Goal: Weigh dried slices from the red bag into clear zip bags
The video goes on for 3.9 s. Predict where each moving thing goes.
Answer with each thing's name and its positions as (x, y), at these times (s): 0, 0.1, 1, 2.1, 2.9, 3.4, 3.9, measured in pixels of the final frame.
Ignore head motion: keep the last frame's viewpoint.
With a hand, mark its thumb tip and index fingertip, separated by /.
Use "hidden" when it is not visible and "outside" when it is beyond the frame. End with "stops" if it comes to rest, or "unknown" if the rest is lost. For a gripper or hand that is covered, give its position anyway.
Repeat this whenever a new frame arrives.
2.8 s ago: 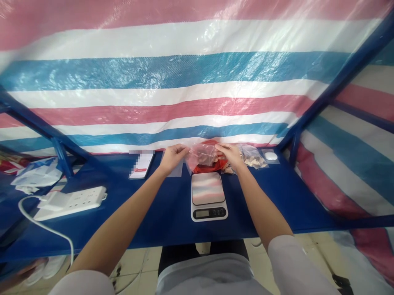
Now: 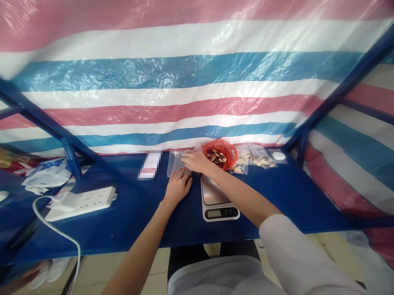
clear zip bag for dried slices: (240, 166) (240, 166) (240, 166) (240, 166) (254, 160) (239, 154) (219, 159)
left hand: (190, 178)/(192, 172) (191, 177)/(193, 171) (195, 178)/(193, 169) (196, 178)/(194, 169) (195, 177)/(196, 170) (222, 167)/(223, 171) (213, 161)/(209, 162)

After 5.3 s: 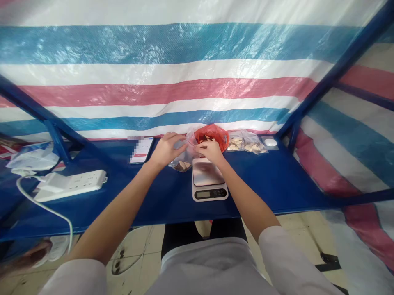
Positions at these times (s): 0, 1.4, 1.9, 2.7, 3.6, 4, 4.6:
clear zip bag for dried slices: (184, 156) (196, 159) (195, 160) (191, 159) (195, 142) (195, 138) (199, 132)
left hand: (188, 144)/(187, 141) (198, 153)/(196, 159) (196, 154)/(192, 159) (190, 154)/(186, 158) (191, 153)/(188, 150) (192, 144)/(187, 139) (194, 133)/(191, 128)
right hand: (194, 148)/(193, 149) (198, 154)/(197, 156) (200, 152)/(201, 154) (204, 152)/(201, 153) (202, 133)/(200, 131) (212, 129)/(210, 126) (213, 130)/(212, 130)

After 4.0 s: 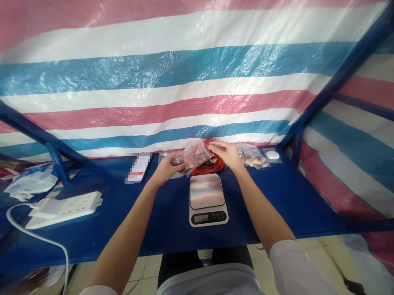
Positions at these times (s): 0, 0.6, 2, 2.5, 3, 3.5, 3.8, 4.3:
clear zip bag for dried slices: (191, 157) (196, 150) (195, 146) stops
left hand: (189, 164)/(185, 158) (191, 152)/(188, 146) (192, 143)/(190, 142) (190, 138)/(188, 141) (190, 136)/(189, 139) (190, 134)/(189, 137) (189, 138)/(187, 139) (188, 135)/(187, 137)
right hand: (209, 148)/(207, 144) (210, 147)/(210, 146) (202, 147)/(201, 151) (201, 148)/(201, 150) stops

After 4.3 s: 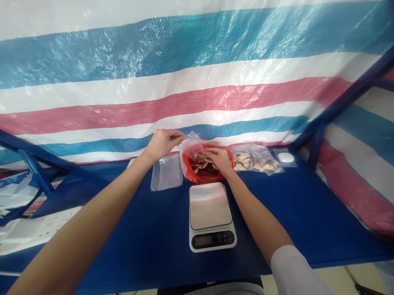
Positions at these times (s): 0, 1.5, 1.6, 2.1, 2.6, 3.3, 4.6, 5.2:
clear zip bag for dried slices: (193, 147) (190, 145) (190, 145) (194, 159) (193, 179) (168, 177) (166, 170) (168, 169)
left hand: (186, 138)/(185, 141) (185, 134)/(184, 135) (187, 138)/(185, 138) (175, 152)/(176, 153) (177, 179)/(177, 177) (158, 188)/(154, 179) (172, 188)/(175, 184) (173, 186)/(176, 182)
right hand: (203, 151)/(203, 151) (202, 152)/(201, 151) (203, 151)/(202, 150) (214, 152)/(210, 152) (204, 168)/(202, 165) (170, 160)/(166, 160) unknown

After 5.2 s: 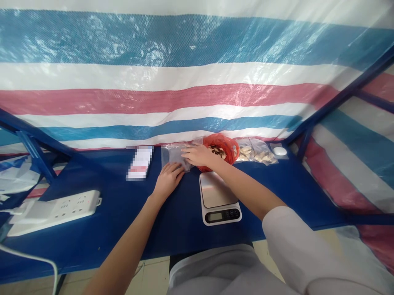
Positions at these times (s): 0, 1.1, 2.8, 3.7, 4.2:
clear zip bag for dried slices: (177, 157) (207, 184) (217, 183) (179, 159) (183, 157)
left hand: (183, 172)/(185, 169) (194, 179)/(188, 166) (203, 180)/(204, 175) (174, 158)/(171, 152) (185, 151)/(186, 149)
right hand: (186, 158)/(182, 157) (259, 162)/(255, 156) (235, 176)/(231, 173) unknown

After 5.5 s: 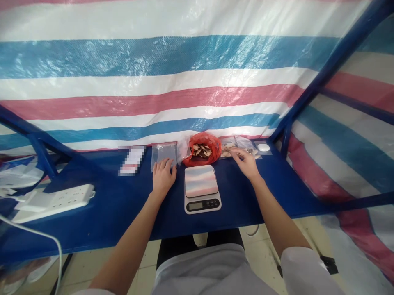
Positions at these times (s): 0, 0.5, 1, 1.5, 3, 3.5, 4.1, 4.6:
clear zip bag of dried slices: (240, 146) (240, 146) (240, 146) (240, 146) (196, 154) (185, 164) (185, 166) (186, 167)
left hand: (174, 167)/(175, 161) (176, 169)/(176, 162) (176, 169)/(176, 162) (177, 169)/(176, 162) (196, 156)/(192, 148) (181, 165)/(187, 159) (187, 164)/(189, 162) (190, 157)/(190, 163)
right hand: (233, 154)/(229, 151) (241, 156)/(244, 148) (242, 157)/(242, 150) (242, 156)/(241, 152) (207, 162)/(205, 157) (193, 154)/(191, 151) (192, 158)/(191, 157) (192, 162)/(190, 162)

